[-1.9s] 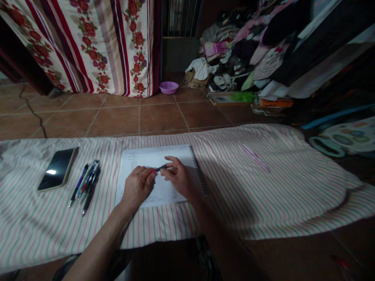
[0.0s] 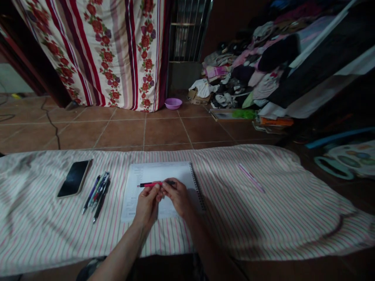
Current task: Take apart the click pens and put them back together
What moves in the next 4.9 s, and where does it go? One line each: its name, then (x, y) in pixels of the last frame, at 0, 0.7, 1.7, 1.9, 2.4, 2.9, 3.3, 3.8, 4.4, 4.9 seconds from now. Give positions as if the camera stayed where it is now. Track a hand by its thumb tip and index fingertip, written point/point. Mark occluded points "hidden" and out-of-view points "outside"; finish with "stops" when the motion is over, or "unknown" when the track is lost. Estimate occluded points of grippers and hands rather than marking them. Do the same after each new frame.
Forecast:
left hand: (160, 186)/(159, 187) (155, 180)/(154, 182) stops
right hand: (162, 184)/(164, 184) (161, 181)/(162, 179) (160, 179)/(162, 180) (161, 179)/(163, 175) (161, 180)/(162, 180) (162, 182)/(163, 176) (162, 180)/(162, 183) (162, 183)/(162, 180) stops

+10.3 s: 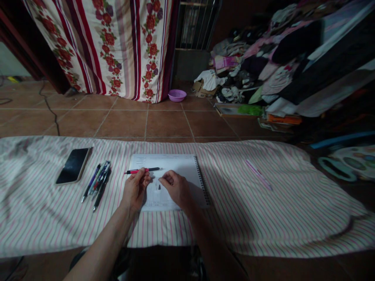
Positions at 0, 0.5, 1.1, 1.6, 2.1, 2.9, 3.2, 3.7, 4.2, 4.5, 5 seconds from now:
red and black click pen: (142, 170) (142, 171) (144, 171) (145, 172) (150, 173) (152, 175) (152, 175) (152, 175) (152, 175) (147, 172) (142, 170)
left hand: (144, 170)/(146, 171) (143, 171)/(145, 170) (144, 171)/(147, 171) (146, 172)/(148, 171) (153, 174)/(154, 173) (158, 174)/(157, 174) (159, 175)/(157, 174) (159, 175)/(157, 174) (158, 175)/(157, 174) (148, 173)/(150, 171) (143, 171)/(145, 170)
right hand: (160, 180)/(162, 181) (156, 189)/(158, 187) (158, 185)/(158, 186) (160, 181)/(160, 183) (163, 173)/(163, 177) (164, 172)/(163, 175) (164, 171)/(164, 177) (164, 172)/(164, 177) (164, 171)/(164, 175) (165, 172)/(164, 174) (161, 187)/(155, 187)

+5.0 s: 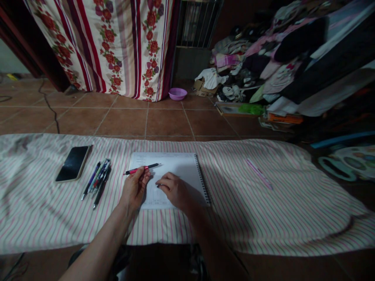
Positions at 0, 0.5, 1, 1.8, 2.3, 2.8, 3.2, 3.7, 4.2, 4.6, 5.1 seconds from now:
red and black click pen: (142, 169) (142, 169) (145, 170) (147, 171) stops
small pen tip cone: (158, 186) (159, 181) (169, 168) (168, 170) stops
left hand: (143, 169)/(145, 168) (144, 169)/(146, 168) (146, 170)/(148, 170) (149, 171)/(151, 171) (151, 171)/(152, 171) (151, 171)/(152, 171) (152, 172)/(153, 170) (152, 171)/(152, 170) (154, 171)/(153, 170) stops
right hand: (161, 186)/(155, 185) (162, 183)/(157, 183) (171, 171)/(168, 168) (170, 171)/(167, 168) (169, 172)/(166, 169) (169, 172)/(168, 169) (170, 171)/(168, 170) (168, 172)/(166, 169) (169, 171)/(167, 170) (170, 172)/(167, 172) (170, 172)/(168, 175)

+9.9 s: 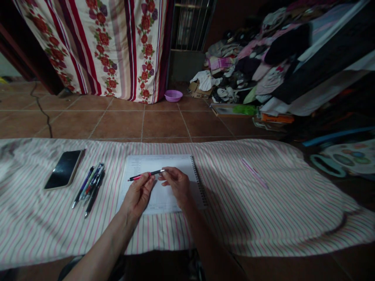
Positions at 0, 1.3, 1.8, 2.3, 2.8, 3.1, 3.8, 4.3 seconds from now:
red and black click pen: (146, 175) (148, 176) (155, 173) (156, 181) stops
left hand: (147, 177)/(146, 174) (150, 178)/(149, 174) (159, 180)/(162, 186) (159, 185)/(159, 178) (159, 185)/(162, 182) (159, 185)/(162, 186) (159, 184)/(160, 182) (157, 184)/(158, 182)

